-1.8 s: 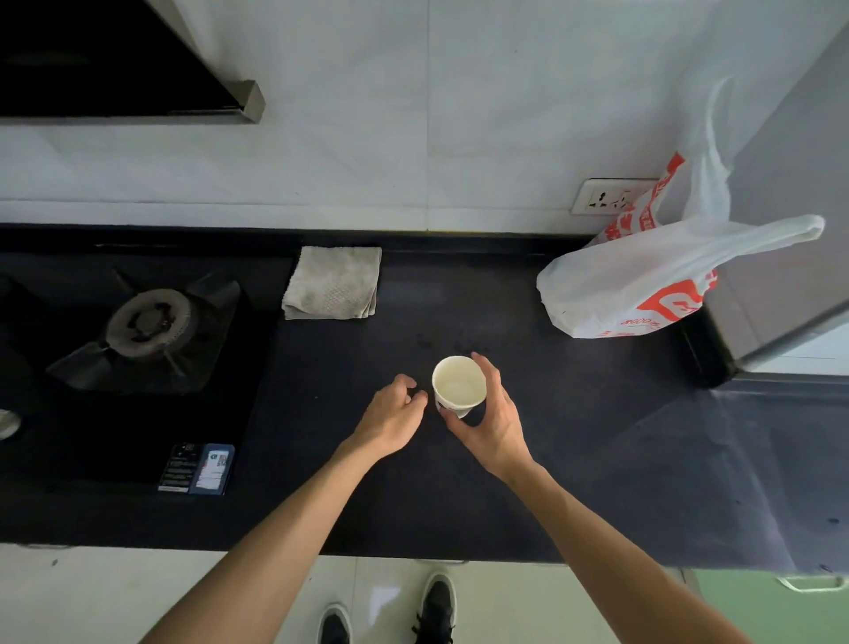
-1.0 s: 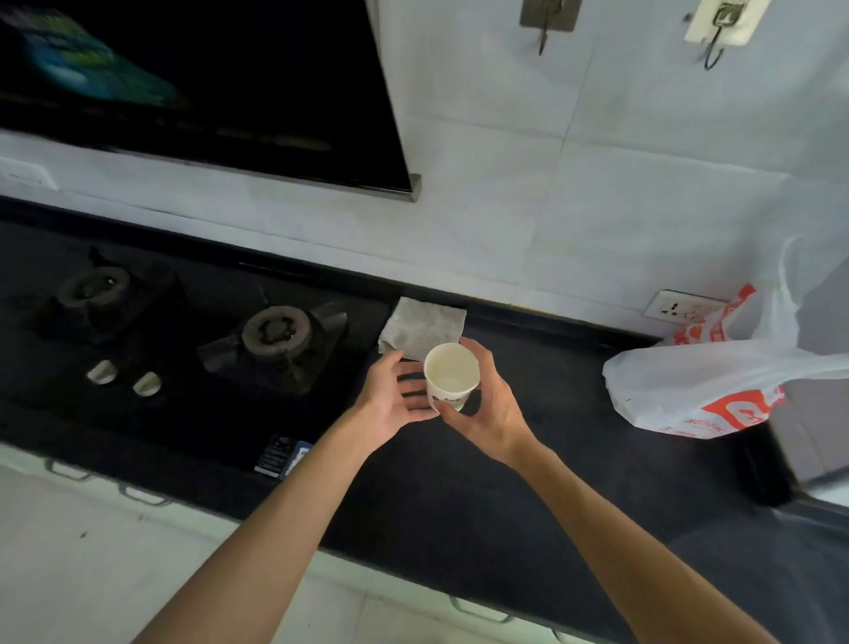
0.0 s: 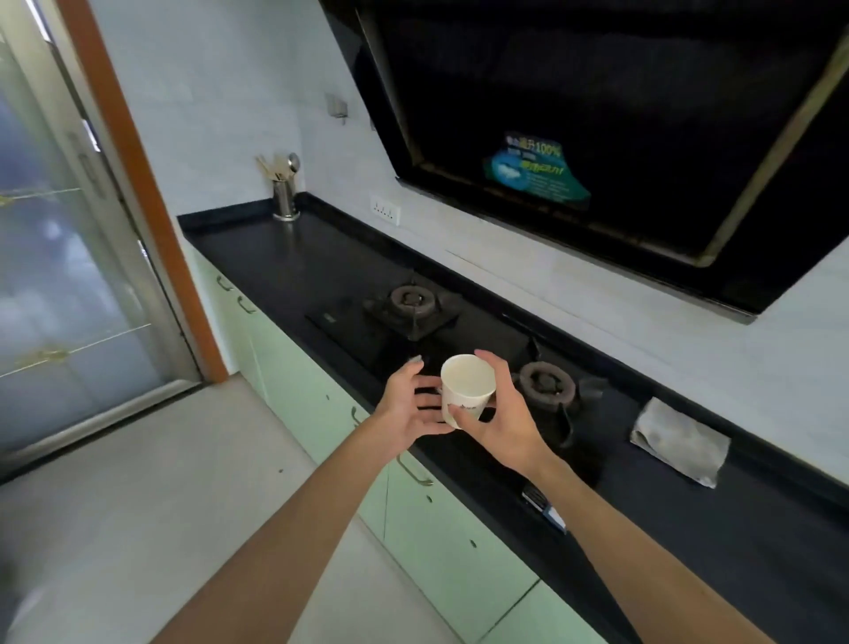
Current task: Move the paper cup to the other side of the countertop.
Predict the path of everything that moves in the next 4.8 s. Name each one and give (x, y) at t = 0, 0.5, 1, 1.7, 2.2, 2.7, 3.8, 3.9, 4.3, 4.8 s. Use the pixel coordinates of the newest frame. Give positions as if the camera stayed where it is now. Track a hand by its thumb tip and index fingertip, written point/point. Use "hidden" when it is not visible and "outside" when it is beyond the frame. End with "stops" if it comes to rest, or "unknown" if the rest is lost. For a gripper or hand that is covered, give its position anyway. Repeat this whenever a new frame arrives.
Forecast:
white paper cup: (467, 386) (331, 351) (277, 294) (271, 253) (218, 222) (212, 219) (280, 221) (288, 226) (306, 240) (309, 245)
left hand: (426, 366)/(445, 386) (293, 340)/(316, 353) (246, 289)/(264, 304) (244, 251)/(259, 263) (197, 225)/(213, 239) (192, 218)/(205, 230) (264, 219)/(276, 231) (270, 223)/(282, 237) (284, 233)/(295, 247) (289, 237)/(299, 251)
right hand: (450, 412)/(476, 354) (321, 375)/(336, 319) (265, 315)/(274, 269) (262, 272)/(267, 233) (208, 237)/(215, 203) (204, 234)/(212, 204) (273, 231)/(284, 208) (280, 236)/(292, 215) (298, 248)/(310, 230) (301, 253)/(315, 238)

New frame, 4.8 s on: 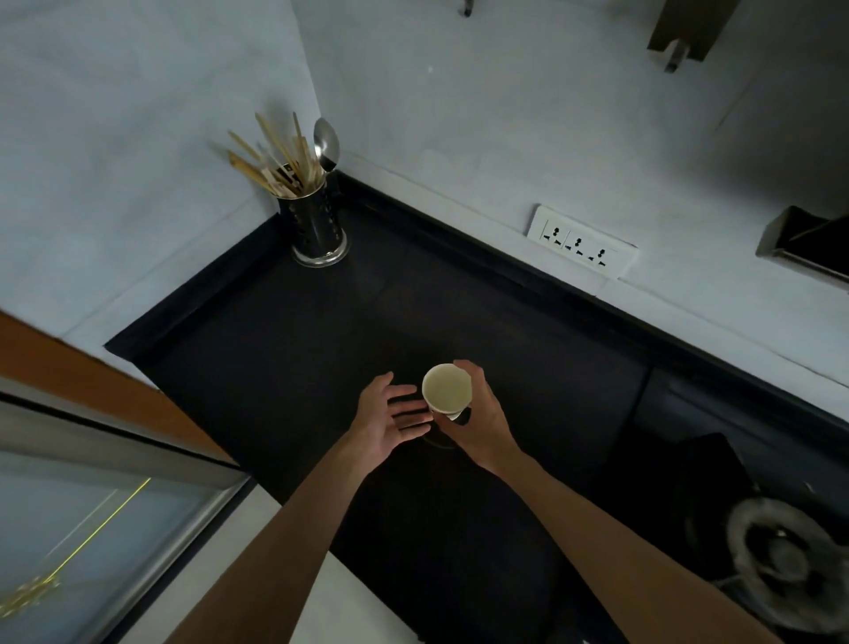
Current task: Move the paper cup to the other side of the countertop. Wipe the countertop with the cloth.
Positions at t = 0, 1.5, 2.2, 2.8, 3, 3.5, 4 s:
left hand: (394, 377)/(417, 394) outside/(601, 550) outside unknown
right hand: (436, 418)/(454, 365) outside/(825, 598) outside unknown

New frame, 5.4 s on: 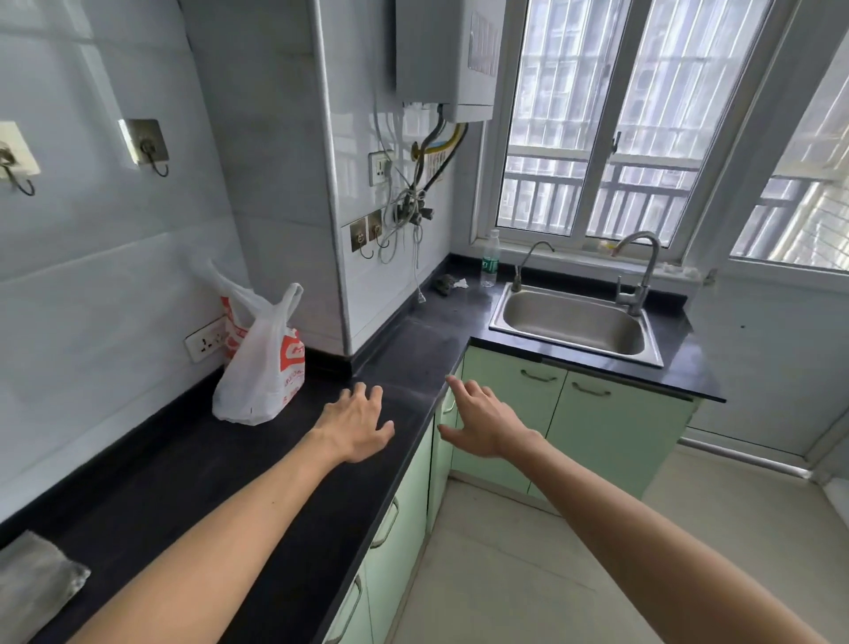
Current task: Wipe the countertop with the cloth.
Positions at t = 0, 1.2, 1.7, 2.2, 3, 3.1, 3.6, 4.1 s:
folded gray cloth: (33, 584) (33, 584) (33, 584) (33, 584) (3, 616) (52, 585) (258, 511) (213, 556)
left hand: (392, 420)/(375, 390) (230, 461)/(192, 465) (117, 611)/(59, 635) outside outside stops
right hand: (438, 425)/(449, 371) (295, 418)/(274, 386) (198, 518)/(166, 484) (147, 575)/(120, 544) outside outside (227, 537)/(200, 520) (186, 600)/(156, 574)

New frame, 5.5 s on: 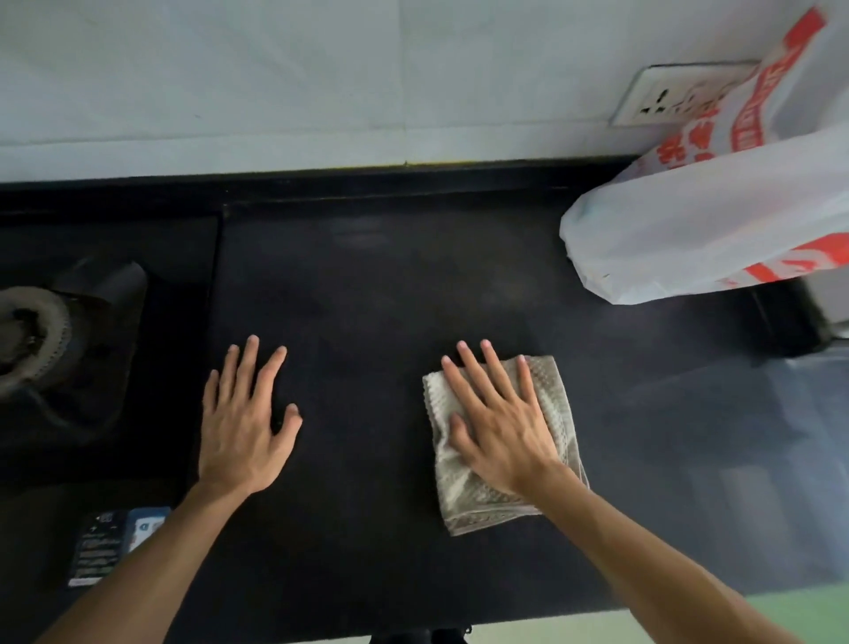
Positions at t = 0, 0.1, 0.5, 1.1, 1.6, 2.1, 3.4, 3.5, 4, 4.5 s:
folded gray cloth: (501, 441) (499, 376) (571, 446) (505, 441) (375, 415) (523, 380) (318, 266) (311, 264) (267, 246) (256, 253)
right hand: (459, 417)/(455, 362) (455, 351)/(456, 299) (535, 414)/(539, 364) (461, 429)/(460, 371) (321, 411)/(322, 352) (477, 357)/(500, 304) (295, 284)/(299, 242) (281, 276)/(284, 233) (239, 258)/(239, 220) (391, 330)/(410, 284)

